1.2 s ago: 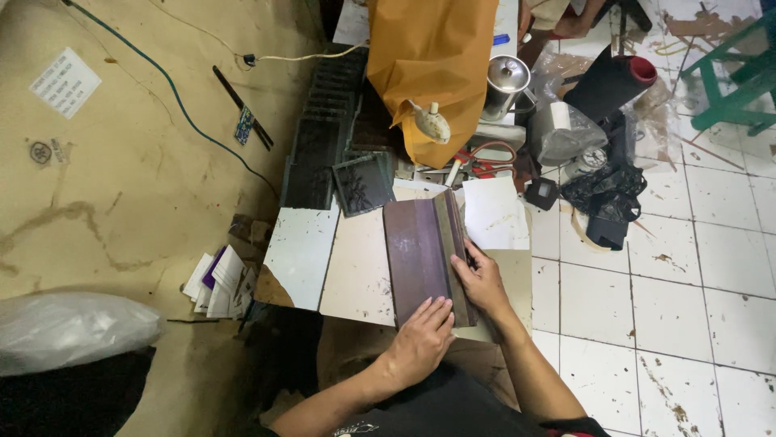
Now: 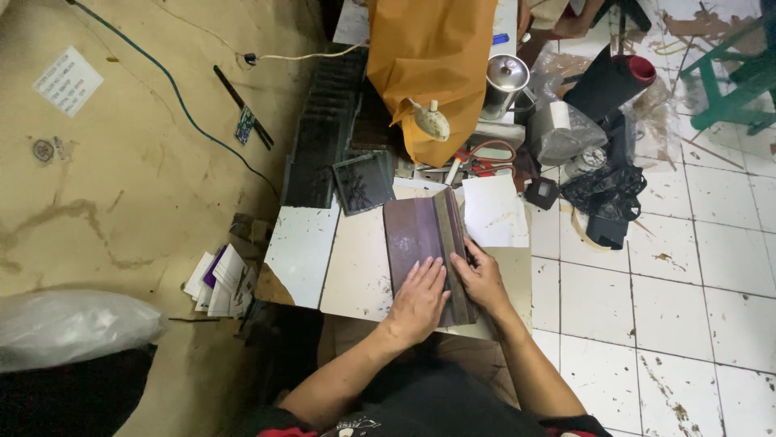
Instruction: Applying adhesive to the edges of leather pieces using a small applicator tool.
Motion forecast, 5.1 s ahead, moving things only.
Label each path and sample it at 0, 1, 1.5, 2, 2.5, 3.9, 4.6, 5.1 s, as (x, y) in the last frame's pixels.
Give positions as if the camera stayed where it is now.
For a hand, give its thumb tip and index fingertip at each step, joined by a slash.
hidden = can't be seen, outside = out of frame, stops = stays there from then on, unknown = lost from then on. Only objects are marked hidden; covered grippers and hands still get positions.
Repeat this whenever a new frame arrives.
left hand: (450, 295)/(445, 270) (452, 321)/(449, 302) (447, 305)/(444, 279) stops

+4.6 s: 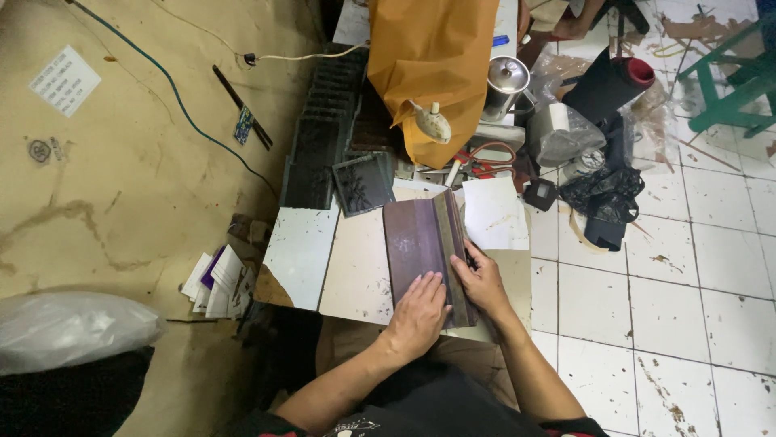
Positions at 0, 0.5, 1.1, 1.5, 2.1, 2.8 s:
left hand: (448, 307)/(444, 283) (449, 307)/(444, 283) (448, 307)/(445, 288) (448, 307)/(445, 284) (447, 311)/(444, 297) (443, 283)/(441, 261)

